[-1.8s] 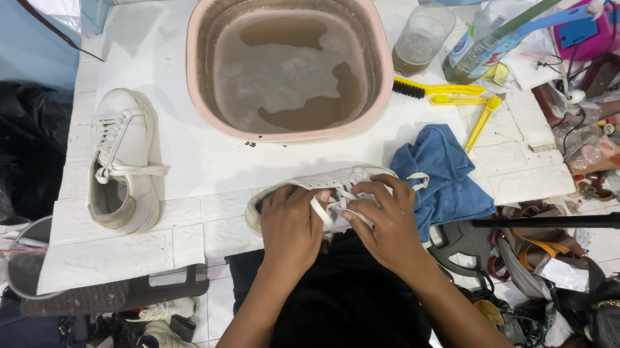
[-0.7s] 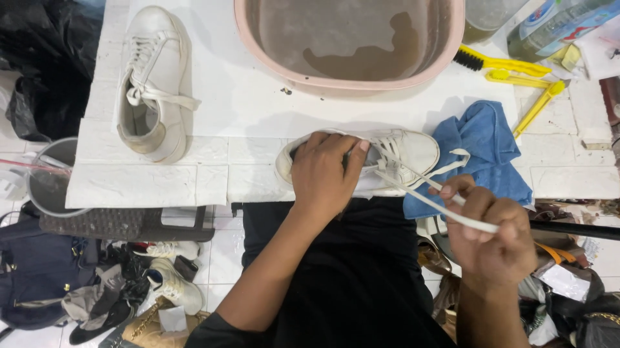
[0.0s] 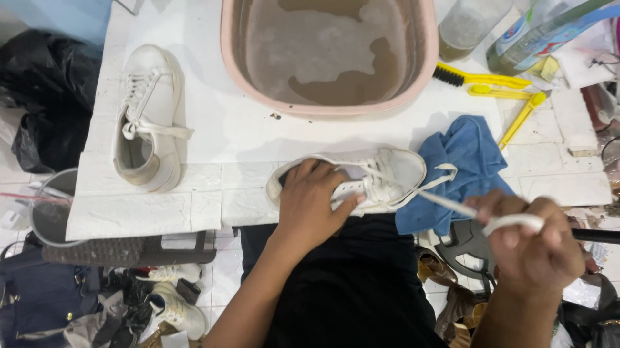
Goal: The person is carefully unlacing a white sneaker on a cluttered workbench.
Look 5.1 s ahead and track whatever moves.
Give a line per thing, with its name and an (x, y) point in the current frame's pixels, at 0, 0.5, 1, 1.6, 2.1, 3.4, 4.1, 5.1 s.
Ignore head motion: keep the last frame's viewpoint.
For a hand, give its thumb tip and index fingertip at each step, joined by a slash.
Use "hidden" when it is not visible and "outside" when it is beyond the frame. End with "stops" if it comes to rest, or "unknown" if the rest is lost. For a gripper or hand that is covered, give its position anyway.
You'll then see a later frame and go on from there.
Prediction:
white shoelace: (441, 201) (374, 178) (367, 182) (409, 176) (378, 206) (371, 179) (358, 186) (354, 181)
left hand: (362, 195)/(349, 180) (351, 184)/(349, 186) (359, 197)/(348, 197) (355, 194)/(353, 190) (358, 197)/(353, 188) (345, 176)/(354, 173) (353, 187)/(351, 181) (335, 184)/(350, 183)
right hand: (548, 237)/(522, 244) (482, 318)/(456, 295) (369, 204)/(375, 177) (443, 184)/(408, 183) (421, 275)/(410, 291) (384, 182)/(383, 177) (368, 173)/(364, 173) (370, 160)/(368, 172)

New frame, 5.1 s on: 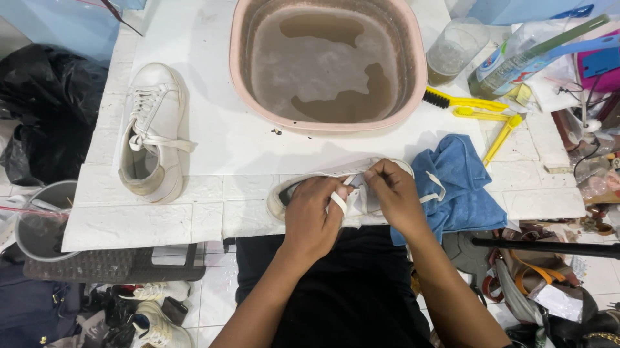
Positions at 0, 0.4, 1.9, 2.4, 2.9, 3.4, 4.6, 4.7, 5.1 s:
white shoelace: (354, 190) (355, 190) (364, 179) (361, 179) (360, 177) (350, 184) (412, 169) (422, 177) (391, 179)
left hand: (337, 192)/(351, 192) (347, 195)/(348, 167) (351, 191)/(345, 169) (354, 190)/(344, 170) (355, 190)/(344, 170) (357, 191)/(344, 172) (350, 189)/(343, 173) (350, 190)/(342, 175) (349, 194)/(348, 172)
right hand: (367, 172)/(366, 182) (368, 168)/(368, 174) (388, 156)/(386, 162) (376, 160)/(376, 164) (373, 159)/(372, 163) (369, 165)/(375, 141) (492, 159)/(483, 165) (510, 162)/(497, 165) (396, 180)/(407, 174)

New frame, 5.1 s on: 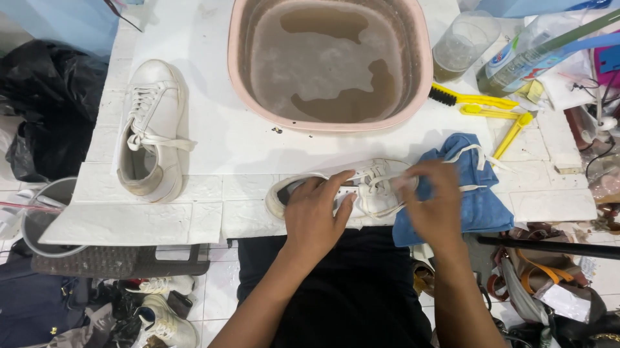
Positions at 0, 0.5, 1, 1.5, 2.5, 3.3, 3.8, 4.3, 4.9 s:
white shoelace: (392, 181) (355, 209) (360, 194) (361, 196) (363, 193) (369, 192) (373, 199) (368, 191) (363, 188)
left hand: (348, 196)/(348, 174) (361, 203)/(361, 186) (356, 201)/(355, 189) (353, 197)/(350, 188) (348, 186)/(346, 194) (335, 180)/(351, 175) (336, 176)/(353, 183) (307, 155)/(337, 178) (342, 192)/(340, 180)
right hand: (398, 182)/(409, 176) (372, 310)/(347, 303) (367, 197)/(361, 187) (364, 193)/(370, 195) (353, 206)/(371, 202) (362, 210)/(382, 210) (366, 203)/(382, 210) (393, 181)/(404, 193) (363, 199)/(363, 194)

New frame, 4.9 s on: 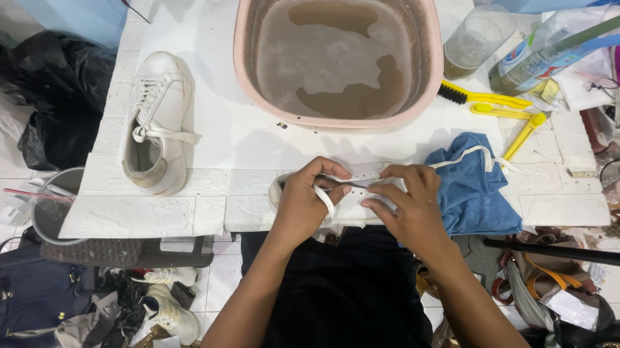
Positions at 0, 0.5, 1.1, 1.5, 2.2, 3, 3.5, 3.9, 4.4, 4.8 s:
white shoelace: (368, 186) (407, 182) (377, 190) (378, 187) (374, 193) (444, 203) (384, 184) (381, 192) (380, 204) (378, 201)
left hand: (346, 189)/(345, 177) (345, 189)/(344, 175) (356, 194)/(359, 188) (351, 181)/(355, 187) (354, 197)/(359, 189) (365, 200)/(361, 188) (370, 190)/(359, 187) (370, 195)/(352, 204) (360, 197)/(348, 214) (357, 200)/(348, 214)
right hand: (367, 198)/(368, 192) (466, 176)/(458, 184) (376, 195)/(380, 194) (379, 206)/(387, 198) (372, 198)/(375, 197) (578, 249)/(564, 240) (421, 189)/(410, 180) (377, 201)/(382, 210) (376, 178)/(375, 177) (393, 179)/(391, 176)

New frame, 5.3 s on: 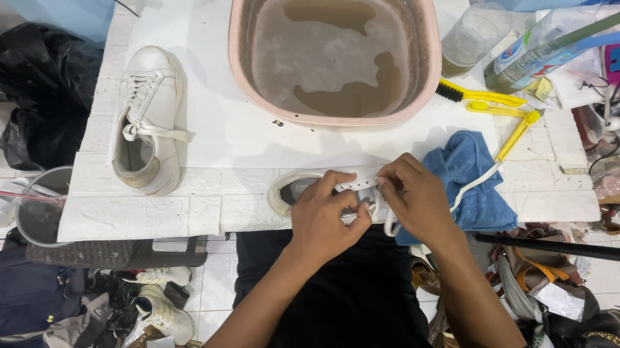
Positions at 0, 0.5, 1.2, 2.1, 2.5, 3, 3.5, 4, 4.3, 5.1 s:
white shoelace: (386, 201) (382, 197) (382, 197) (385, 197) (446, 179) (459, 185) (399, 190) (373, 204) (372, 198) (377, 192)
left hand: (363, 205)/(350, 216) (364, 201)/(348, 211) (361, 202)/(345, 213) (363, 201)/(348, 212) (361, 199)/(347, 210) (365, 197)/(351, 203) (366, 195)/(362, 185) (378, 199)/(372, 199) (371, 195)/(368, 193) (366, 195)/(366, 185)
right hand: (382, 178)/(380, 177) (384, 173)/(388, 157) (374, 175)/(380, 162) (379, 175)/(379, 170) (535, 156)/(527, 164) (555, 163)/(563, 158) (394, 197)/(399, 195) (389, 289)/(385, 271) (383, 202)/(376, 194) (379, 205)/(390, 203)

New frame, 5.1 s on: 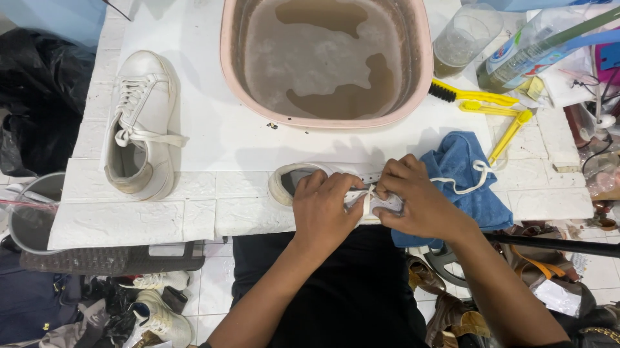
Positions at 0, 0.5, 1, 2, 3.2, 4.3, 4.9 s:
white shoelace: (372, 193) (375, 194) (384, 200) (379, 199) (379, 193) (408, 202) (388, 193)
left hand: (361, 196)/(360, 186) (369, 195)/(360, 187) (370, 193)/(358, 192) (355, 183)/(353, 184) (361, 181)/(351, 193) (369, 178)/(352, 193) (366, 189)/(372, 185)
right hand: (374, 206)/(386, 204) (379, 203)/(384, 205) (383, 214)/(389, 209) (380, 210)/(397, 211) (380, 207)/(384, 205) (453, 259)/(443, 248) (387, 185)/(389, 184)

